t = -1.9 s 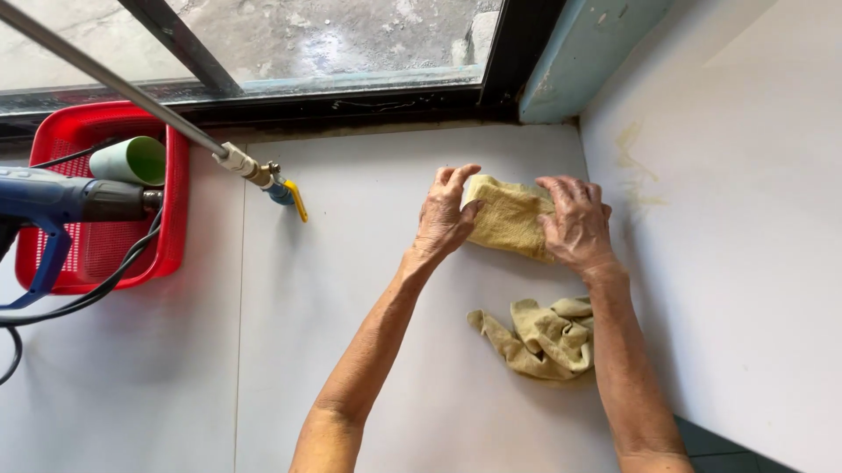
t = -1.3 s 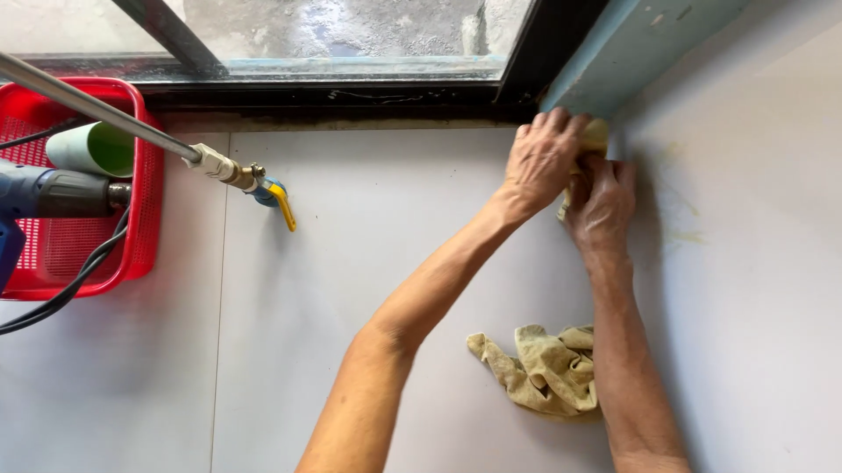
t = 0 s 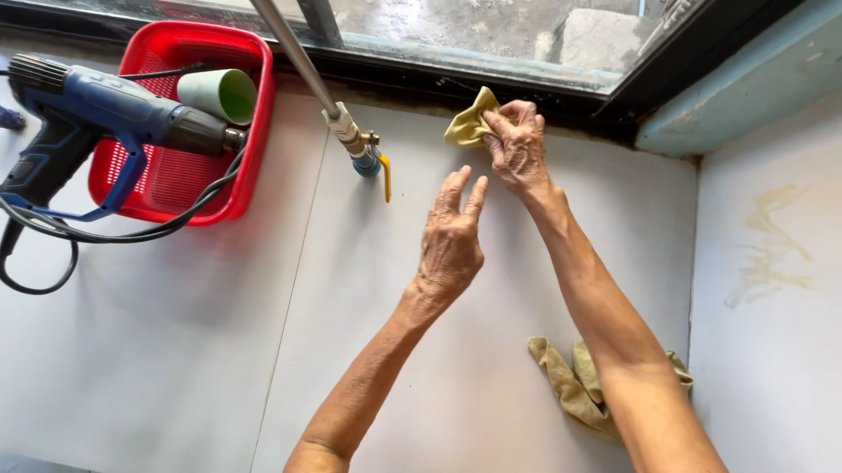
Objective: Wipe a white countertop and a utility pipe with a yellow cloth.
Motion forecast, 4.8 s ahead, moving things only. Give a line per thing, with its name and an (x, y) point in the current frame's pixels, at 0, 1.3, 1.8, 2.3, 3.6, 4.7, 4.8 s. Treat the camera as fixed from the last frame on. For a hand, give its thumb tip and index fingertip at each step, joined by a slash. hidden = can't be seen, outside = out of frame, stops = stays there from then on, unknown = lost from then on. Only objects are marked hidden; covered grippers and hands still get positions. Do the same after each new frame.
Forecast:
yellow wiping cloth: (474, 121) (565, 202) (522, 241) (661, 213) (466, 270) (363, 370) (364, 307)
left hand: (460, 222)/(478, 178) (431, 250)/(454, 237) (516, 227)/(535, 223) (614, 216)/(651, 210) (445, 272)/(474, 260) (332, 374)/(346, 371) (337, 315)/(353, 309)
right hand: (483, 134)/(484, 116) (589, 223)/(583, 215) (540, 271)/(530, 246) (653, 238)/(663, 214) (491, 291)/(473, 273) (392, 367)/(371, 355) (391, 307)/(373, 298)

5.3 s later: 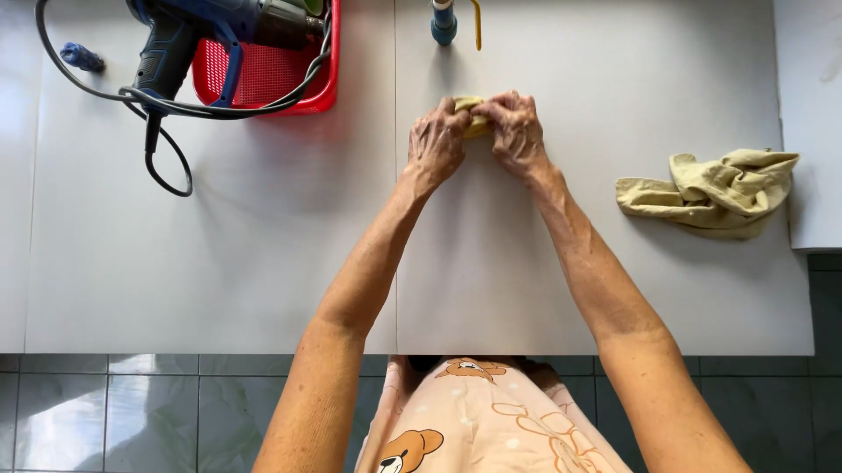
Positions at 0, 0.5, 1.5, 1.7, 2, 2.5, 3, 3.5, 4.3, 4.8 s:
yellow wiping cloth: (471, 116) (476, 250) (572, 288) (565, 197) (548, 97) (560, 160) (559, 328) (568, 455) (581, 459) outside
left hand: (453, 131)/(467, 121) (458, 275)/(471, 254) (564, 311)/(576, 288) (553, 212)/(564, 194) (526, 112)/(543, 92) (535, 175)/(555, 154) (536, 340)/(558, 320) (554, 434)/(552, 422) (575, 450)/(589, 440) outside
right hand: (496, 122)/(476, 114) (506, 252)/(480, 243) (600, 296)/(580, 283) (585, 200)/(568, 188) (565, 107)/(551, 93) (583, 167)/(566, 153) (578, 334)/(564, 322) (581, 455)/(568, 436) (638, 459)/(600, 420) outside

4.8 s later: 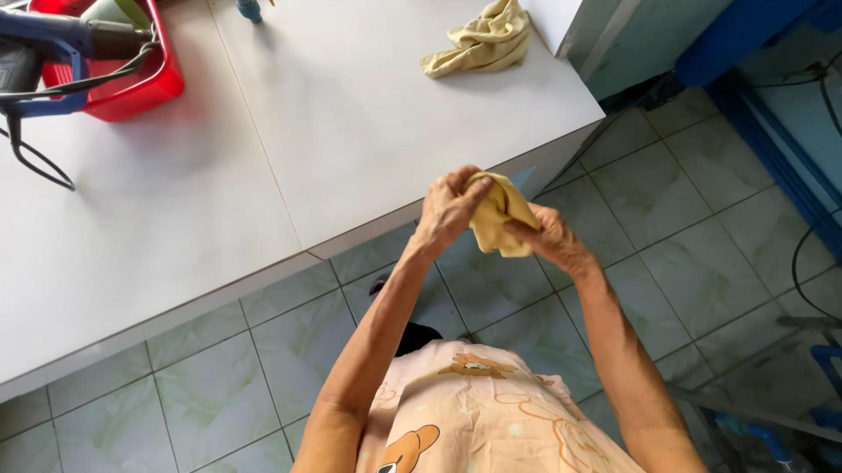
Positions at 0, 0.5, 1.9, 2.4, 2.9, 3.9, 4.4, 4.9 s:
yellow wiping cloth: (501, 215) (506, 241) (483, 216) (402, 183) (330, 164) outside (300, 91) (303, 79)
left hand: (487, 180)/(485, 177) (498, 197)/(505, 194) (448, 180)/(457, 179) (350, 157)/(352, 149) (335, 139)/(343, 103) (212, 1)/outside (273, 100)/(262, 71) (296, 81)/(292, 69)
right hand: (506, 231)/(500, 213) (535, 218)/(548, 192) (528, 206)/(530, 198) (515, 198)/(504, 186) (329, 144)/(314, 131) (284, 8)/(282, 1) (326, 82)/(322, 84) (314, 94)/(309, 75)

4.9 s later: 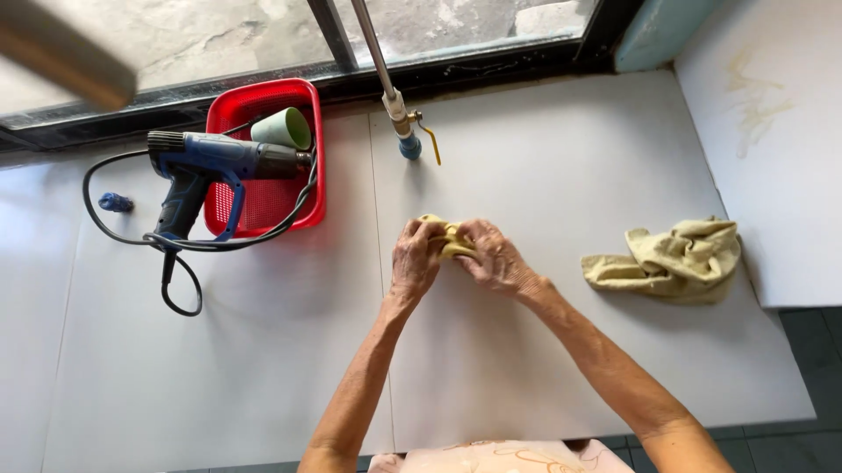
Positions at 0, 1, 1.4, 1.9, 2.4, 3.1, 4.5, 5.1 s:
yellow wiping cloth: (450, 239) (331, 127) (360, 105) (412, 87) (420, 126) (454, 137) (445, 323) outside
left hand: (443, 241)/(442, 228) (323, 136)/(322, 117) (358, 139)/(360, 133) (340, 133)/(340, 121) (359, 148)/(361, 136) (378, 179)/(384, 167) (419, 352)/(436, 335) outside
right hand: (457, 256)/(457, 232) (343, 129)/(324, 117) (379, 128)/(364, 127) (441, 88)/(422, 81) (439, 142)/(418, 140) (462, 148)/(449, 140) (464, 339)/(442, 321) outside

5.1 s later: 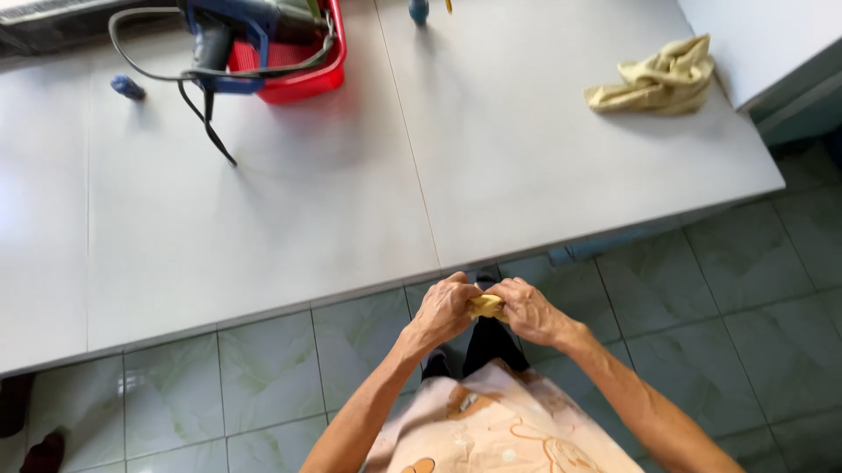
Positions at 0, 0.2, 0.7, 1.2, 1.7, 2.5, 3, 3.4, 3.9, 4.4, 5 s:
yellow wiping cloth: (487, 306) (469, 210) (432, 102) (456, 163) (482, 303) (594, 184) (471, 257) (448, 306) (573, 282) (659, 199) (761, 170)
left hand: (469, 304)/(481, 295) (450, 216)/(467, 204) (426, 122)/(427, 110) (443, 184)/(449, 174) (470, 305)/(478, 297) (560, 190)/(581, 190) (445, 264)/(464, 258) (428, 289)/(435, 291) (569, 265)/(617, 244) (631, 220)/(644, 204) (734, 183)/(742, 181)
right hand: (505, 304)/(488, 293) (492, 212)/(472, 199) (443, 105)/(427, 104) (475, 175)/(453, 168) (500, 301)/(484, 292) (599, 199)/(589, 182) (480, 274)/(473, 259) (449, 300)/(447, 290) (588, 274)/(591, 266) (636, 213)/(650, 205) (749, 186)/(756, 184)

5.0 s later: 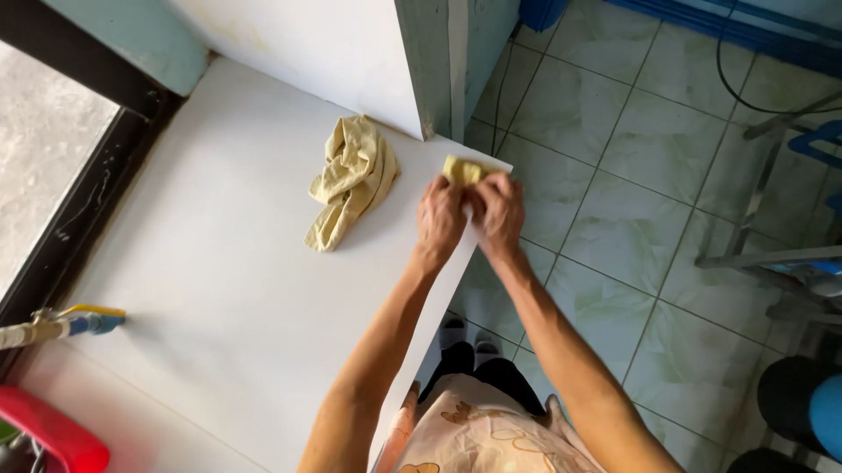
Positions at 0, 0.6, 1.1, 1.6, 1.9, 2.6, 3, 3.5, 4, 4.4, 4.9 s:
yellow wiping cloth: (467, 175) (468, 198) (445, 117) (404, 136) (316, 121) (346, 115) (466, 163) (600, 277) (597, 260) (561, 261) (441, 139)
crumpled pale khaki rag: (353, 177) (353, 177) (353, 177) (259, 187) (254, 209) stops
left hand: (461, 199)/(464, 192) (456, 226)/(466, 209) (432, 150)/(442, 137) (243, 174)/(240, 170) (320, 152)/(311, 127) (347, 143)/(349, 126) (470, 197)/(473, 174) (580, 231)/(564, 232) (564, 235)/(568, 237) (561, 215)/(558, 220) (413, 182)/(419, 173)
right hand: (470, 196)/(473, 192) (468, 217)/(469, 210) (449, 140)/(444, 129) (409, 147)/(408, 136) (326, 142)/(316, 127) (377, 149)/(355, 124) (490, 180)/(477, 173) (604, 252)/(583, 253) (616, 235)/(589, 229) (569, 260)/(567, 216) (454, 153)/(445, 134)

